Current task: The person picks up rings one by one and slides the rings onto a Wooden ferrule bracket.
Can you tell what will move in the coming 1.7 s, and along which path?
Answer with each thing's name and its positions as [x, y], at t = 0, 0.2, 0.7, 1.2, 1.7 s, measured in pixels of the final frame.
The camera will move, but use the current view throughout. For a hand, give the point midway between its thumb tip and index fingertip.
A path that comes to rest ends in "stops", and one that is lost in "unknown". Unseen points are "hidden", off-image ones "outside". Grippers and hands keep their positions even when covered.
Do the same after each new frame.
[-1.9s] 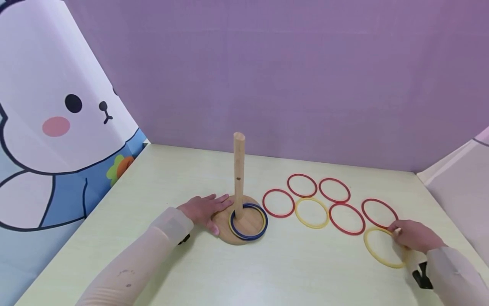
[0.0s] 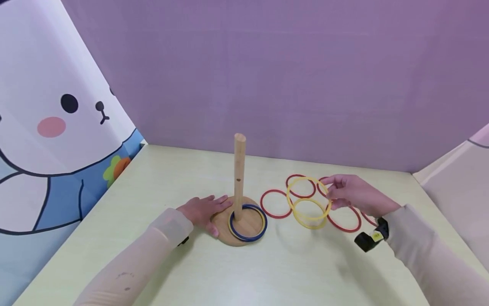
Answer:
yellow plastic ring: [309, 199] [306, 190] [297, 166] [283, 140] [261, 138]
right hand: [322, 191] [321, 181] [312, 159] [300, 140] [282, 136]

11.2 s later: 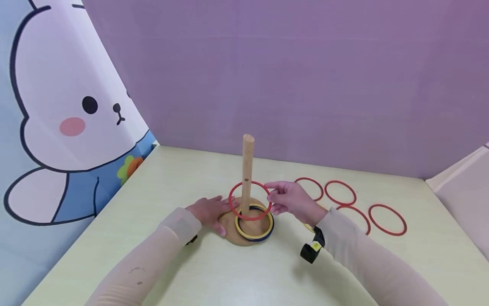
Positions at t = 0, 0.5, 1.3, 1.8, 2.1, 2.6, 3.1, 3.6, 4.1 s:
red plastic ring: [251, 201] [252, 214] [256, 218] stops
yellow plastic ring: [317, 218] [317, 218] [317, 218] [317, 218] [317, 218] [318, 218] [317, 221] [309, 224] [305, 225]
right hand: [266, 192] [265, 206] [268, 211] [273, 210] [292, 203] [314, 204] [315, 208] [311, 211] [311, 214]

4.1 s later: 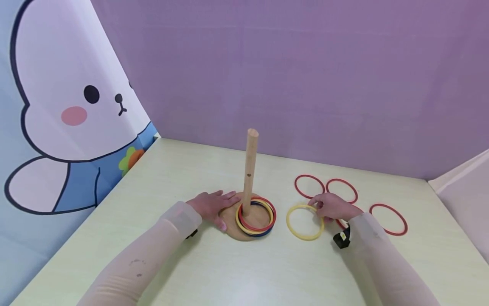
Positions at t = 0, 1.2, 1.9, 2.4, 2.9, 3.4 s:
yellow plastic ring: [305, 222] [308, 169] [297, 146] [287, 139] [274, 139] [265, 137]
right hand: [312, 211] [319, 165] [311, 144] [304, 136] [295, 135] [287, 133]

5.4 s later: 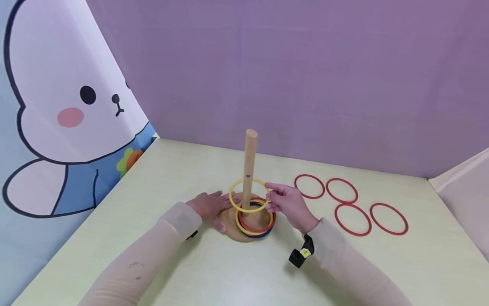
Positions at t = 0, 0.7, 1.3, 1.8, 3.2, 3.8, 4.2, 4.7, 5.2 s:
yellow plastic ring: [250, 196] [254, 211] [258, 210] stops
red plastic ring: [353, 219] [353, 219] [353, 219] [353, 219] [337, 223] [309, 220] [304, 191] [301, 154] [299, 137]
right hand: [265, 191] [266, 204] [278, 207] [329, 201] [338, 213] [317, 210] [314, 183] [315, 151] [318, 136]

